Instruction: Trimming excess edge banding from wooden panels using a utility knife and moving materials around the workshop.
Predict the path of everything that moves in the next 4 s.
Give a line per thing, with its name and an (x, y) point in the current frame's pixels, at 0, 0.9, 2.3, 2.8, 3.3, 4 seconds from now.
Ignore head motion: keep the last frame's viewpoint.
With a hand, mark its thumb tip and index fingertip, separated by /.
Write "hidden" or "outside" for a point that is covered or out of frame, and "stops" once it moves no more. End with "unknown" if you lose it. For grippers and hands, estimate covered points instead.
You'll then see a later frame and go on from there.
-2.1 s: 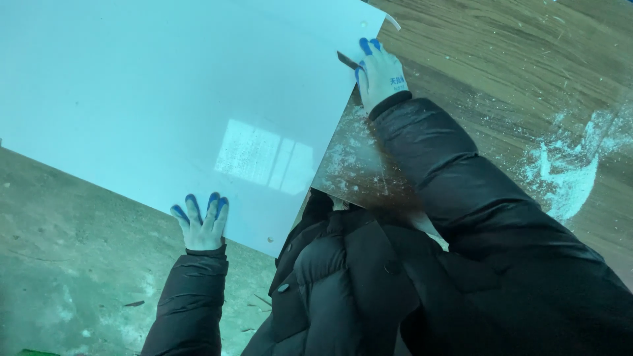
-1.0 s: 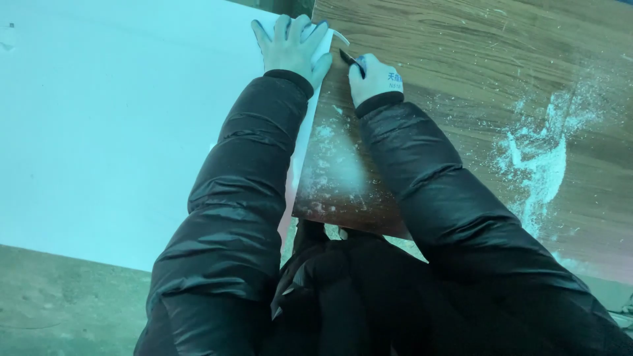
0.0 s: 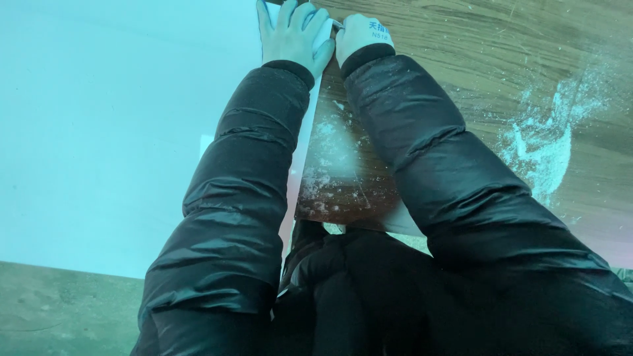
dark knife blade: (340, 27) (357, 36) (350, 28) (340, 30) (343, 30) (368, 39)
right hand: (343, 27)/(345, 34) (343, 27)/(342, 31) (338, 25)/(344, 41) (334, 28)/(339, 33) (333, 29)/(337, 32) (356, 28)/(357, 46)

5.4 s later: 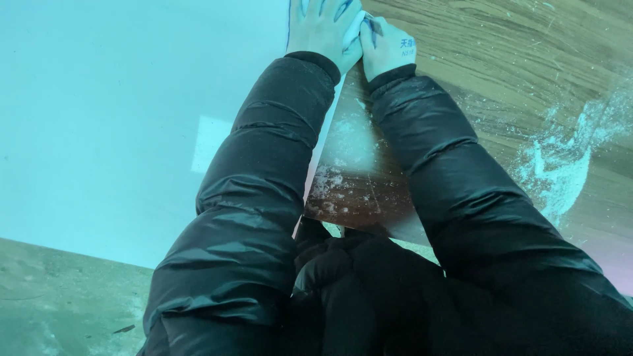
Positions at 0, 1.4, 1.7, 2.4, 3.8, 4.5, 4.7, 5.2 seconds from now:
large glossy white panel: (148, 104) (148, 104) (148, 104) (148, 104) (148, 104) (145, 120) (136, 145) (119, 165)
dark knife blade: (374, 26) hidden hidden hidden (426, 47) (424, 56) stops
small white edge banding piece: (374, 19) (374, 19) (378, 13) hidden (418, 7) (440, 12) stops
left hand: (361, 36)/(362, 4) (362, 33)/(363, 5) (367, 33)/(367, 2) (365, 31)/outside (358, 40)/(359, 1) (323, 48)/(327, 31) (270, 142)/(265, 110) (113, 264)/(116, 271)
right hand: (365, 23)/(367, 28) (387, 23)/(393, 6) (379, 9)/(378, 3) unknown

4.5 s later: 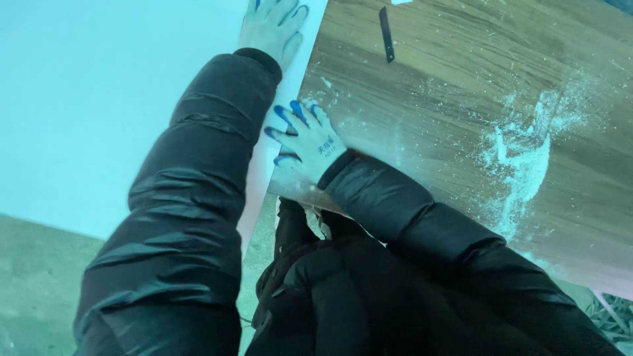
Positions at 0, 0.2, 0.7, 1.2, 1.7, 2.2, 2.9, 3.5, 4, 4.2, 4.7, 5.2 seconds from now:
large glossy white panel: (119, 84) (112, 105) (111, 116) (130, 98) (124, 87) (58, 73) outside outside outside outside outside outside
left hand: (298, 37)/(302, 21) (246, 124)/(241, 92) (83, 255)/(87, 264) (25, 204)/(37, 200) outside outside outside outside outside outside outside outside
right hand: (279, 160)/(266, 132) (279, 158)/(270, 131) (288, 140)/(292, 120) (271, 196)/(304, 199) (297, 179)/(314, 208) (258, 201)/(268, 227) outside outside outside outside outside outside

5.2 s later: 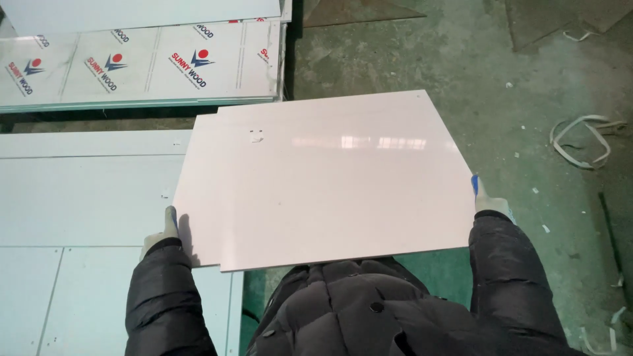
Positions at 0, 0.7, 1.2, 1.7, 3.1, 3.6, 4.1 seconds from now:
large glossy white panel: (318, 178) (261, 85) (220, 87) (219, 82) (221, 96) stops
left hand: (180, 203)/(163, 244) (171, 90)/(156, 119) (140, 93)/(134, 100) (150, 86)/(148, 92) (188, 103)/(186, 103) (195, 116)/(182, 116) (288, 125)/(285, 131)
right hand: (472, 179)/(493, 205) (366, 38)/(384, 56) (305, 72)/(311, 81) (289, 70)/(289, 78) (295, 98)/(293, 108) (289, 94)/(299, 103) (309, 112)/(316, 120)

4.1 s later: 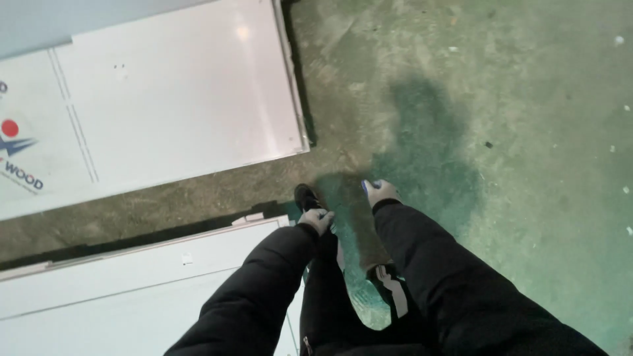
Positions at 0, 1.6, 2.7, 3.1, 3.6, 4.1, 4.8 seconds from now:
left hand: (336, 213)/(332, 217) outside outside outside outside outside outside
right hand: (363, 182)/(371, 185) outside outside outside outside outside outside

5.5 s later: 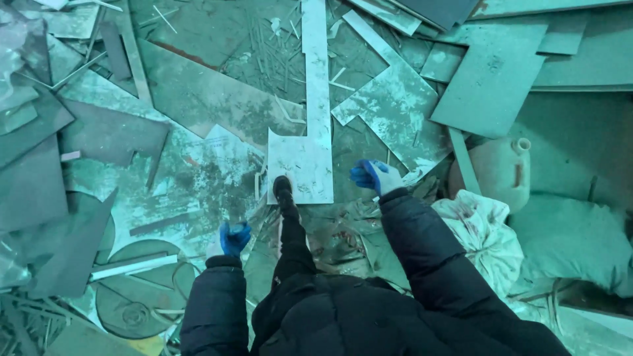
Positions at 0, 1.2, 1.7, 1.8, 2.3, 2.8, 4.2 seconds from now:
left hand: (217, 219)/(233, 221) outside outside outside outside outside outside
right hand: (366, 162)/(359, 162) outside outside outside outside outside outside

